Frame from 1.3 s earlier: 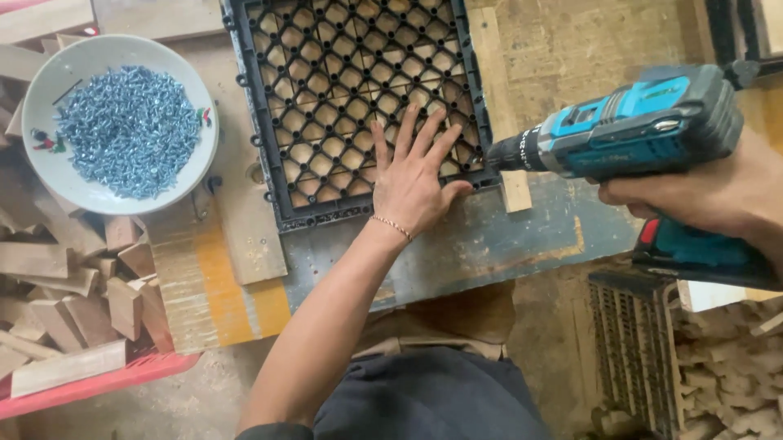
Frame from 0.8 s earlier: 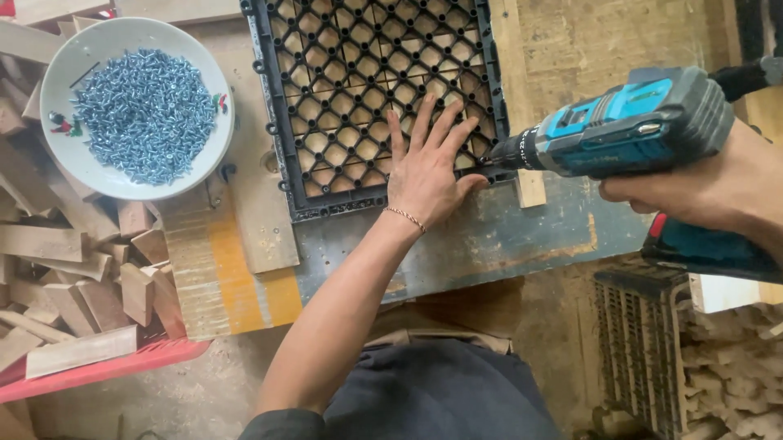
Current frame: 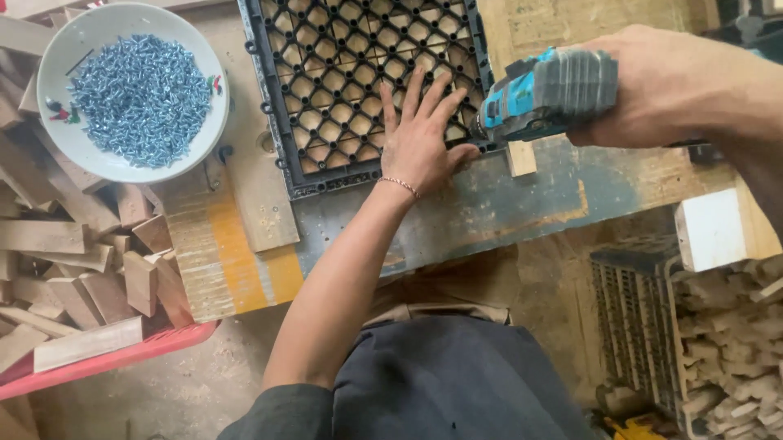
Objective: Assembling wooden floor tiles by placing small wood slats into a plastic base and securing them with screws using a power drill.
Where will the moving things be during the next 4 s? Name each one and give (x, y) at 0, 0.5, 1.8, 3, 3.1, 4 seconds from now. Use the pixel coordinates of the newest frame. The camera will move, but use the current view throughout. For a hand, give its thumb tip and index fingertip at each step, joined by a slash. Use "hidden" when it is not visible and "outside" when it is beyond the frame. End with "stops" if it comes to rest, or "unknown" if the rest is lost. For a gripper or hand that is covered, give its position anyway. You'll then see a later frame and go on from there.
teal and black cordless drill: (548, 98) (678, 122) (628, 169) (598, 117) (597, 112) (593, 101)
left hand: (479, 152)/(465, 93) (199, 111)/(195, 110) (431, 128)/(445, 132) (414, 141)/(406, 118) (450, 149)/(444, 122) (464, 142)/(455, 134)
right hand: (574, 138)/(574, 114) (636, 172)/(675, 194) (584, 204)/(591, 162) (567, 164)/(567, 114) (567, 163)/(565, 110) (561, 154)/(572, 123)

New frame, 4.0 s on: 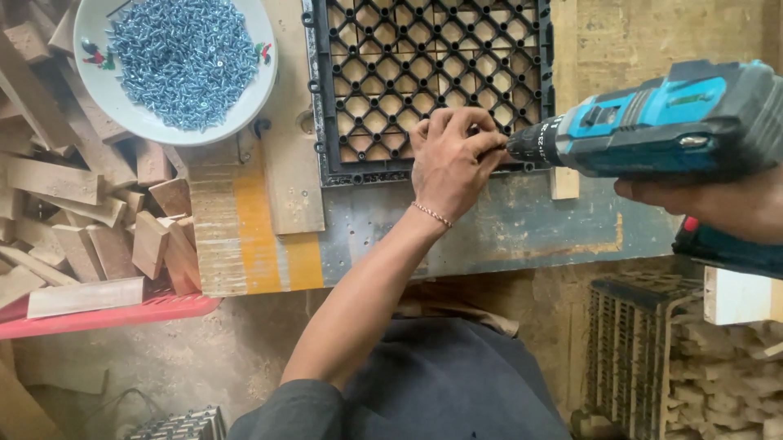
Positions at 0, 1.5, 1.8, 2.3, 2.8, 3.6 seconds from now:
teal and black cordless drill: (661, 128) (608, 130) (662, 184) (629, 214) (632, 140) (556, 118)
small metal screw: hidden hidden hidden (452, 137) (462, 150) hidden
left hand: (510, 150)/(502, 140) (171, 66)/(168, 67) (404, 124)/(409, 112) (440, 134)/(454, 134) (403, 188)/(356, 100) (408, 181)/(360, 104)
right hand: (616, 179)/(629, 147) (603, 185)/(611, 112) (594, 222)/(605, 176) (590, 251)/(600, 171) (594, 196)/(598, 153) (564, 154)/(554, 119)

